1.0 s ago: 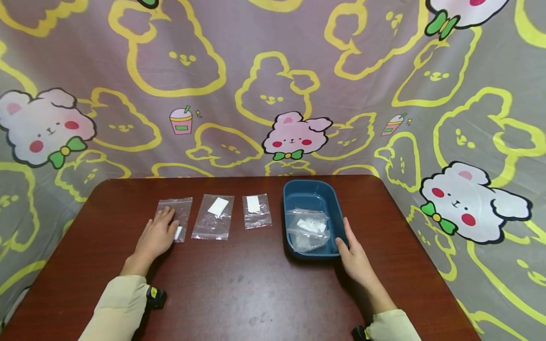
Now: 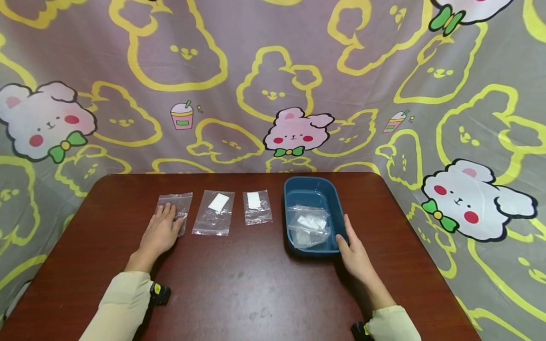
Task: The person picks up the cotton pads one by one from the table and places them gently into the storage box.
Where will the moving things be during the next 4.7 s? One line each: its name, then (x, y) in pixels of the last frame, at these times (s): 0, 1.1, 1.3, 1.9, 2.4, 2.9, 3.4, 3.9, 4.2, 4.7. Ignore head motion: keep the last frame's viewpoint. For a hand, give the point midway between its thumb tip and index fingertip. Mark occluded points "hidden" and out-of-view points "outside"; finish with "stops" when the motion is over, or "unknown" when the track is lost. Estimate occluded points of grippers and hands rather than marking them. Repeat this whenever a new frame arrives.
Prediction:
clear zip bag with cotton pad: (172, 212) (173, 210) (174, 210) (173, 202) (176, 194) (182, 194) (199, 198) (226, 199) (253, 200) (288, 202)
left hand: (177, 213) (175, 213) (174, 213) (173, 204) (175, 195) (182, 196) (199, 200) (226, 200) (252, 203) (289, 207)

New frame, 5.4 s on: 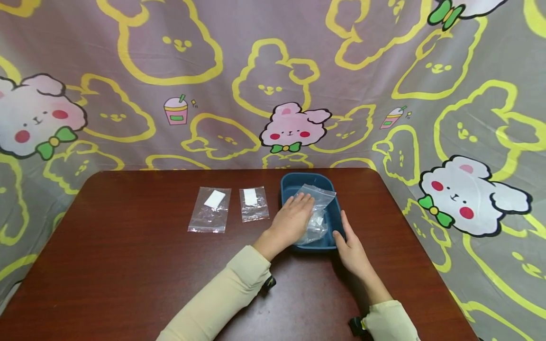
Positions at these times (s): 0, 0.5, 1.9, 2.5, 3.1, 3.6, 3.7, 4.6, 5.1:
clear zip bag with cotton pad: (314, 205) (316, 207) (308, 215) stops
left hand: (314, 207) (316, 207) (292, 198) (243, 199) (212, 200) stops

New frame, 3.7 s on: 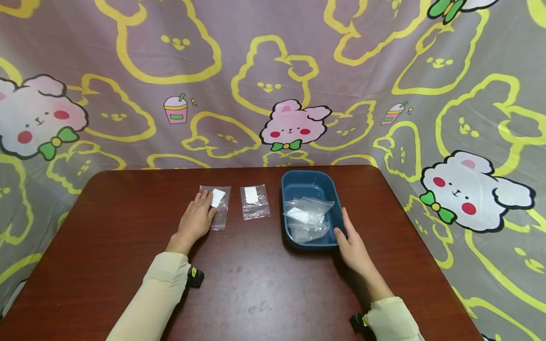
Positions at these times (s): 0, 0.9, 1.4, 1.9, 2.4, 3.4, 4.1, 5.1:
clear zip bag with cotton pad: (214, 207) (215, 206) (215, 207) (215, 208) (215, 207) (213, 204) (213, 199) (213, 195)
left hand: (213, 201) (212, 201) (213, 202) (211, 202) (211, 202) (208, 198) (208, 192) (207, 188)

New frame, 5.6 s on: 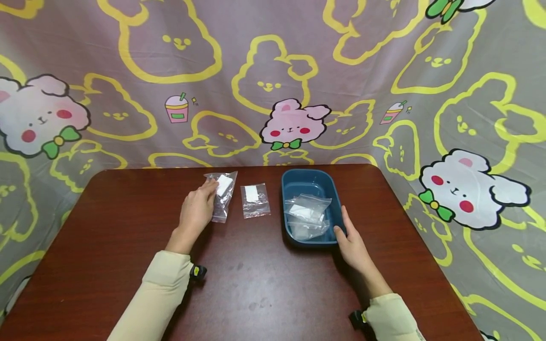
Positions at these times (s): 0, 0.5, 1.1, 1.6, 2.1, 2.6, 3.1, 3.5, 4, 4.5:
clear zip bag with cotton pad: (220, 194) (240, 198) (272, 201) (298, 201) (313, 200) (314, 200) (309, 203) (308, 206) (304, 206) (304, 206)
left hand: (216, 187) (237, 190) (270, 193) (296, 193) (311, 192) (312, 192) (313, 193) (312, 194) (299, 191) (276, 188)

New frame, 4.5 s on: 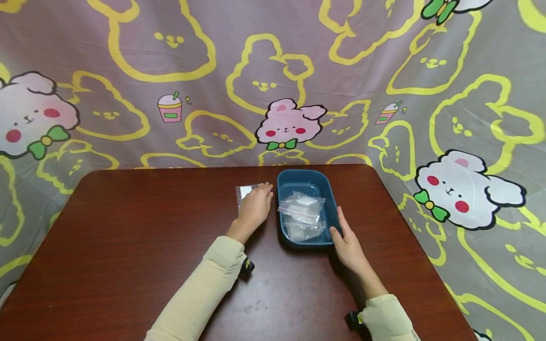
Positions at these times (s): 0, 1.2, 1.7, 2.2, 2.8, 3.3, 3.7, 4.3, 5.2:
small clear zip bag with cotton pad: (247, 197) (251, 199) (250, 198) (250, 198) (249, 198) (248, 198) (248, 193) (249, 185) (261, 185)
left hand: (272, 189) (256, 197) (256, 197) (253, 198) (251, 199) (250, 198) (249, 193) (251, 182) (265, 183)

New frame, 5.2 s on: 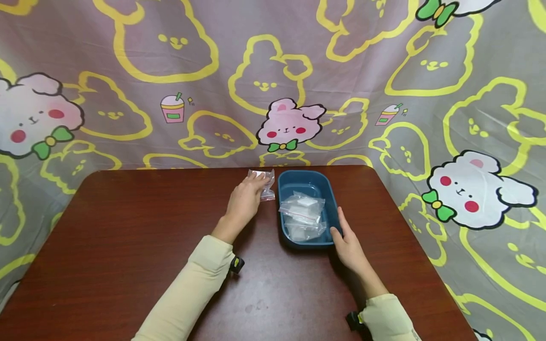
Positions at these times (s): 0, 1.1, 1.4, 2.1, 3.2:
small clear zip bag with cotton pad: (262, 185) (297, 194) (306, 196) (311, 196) (305, 201)
left hand: (266, 183) (303, 194) (309, 197) (315, 196) (288, 191)

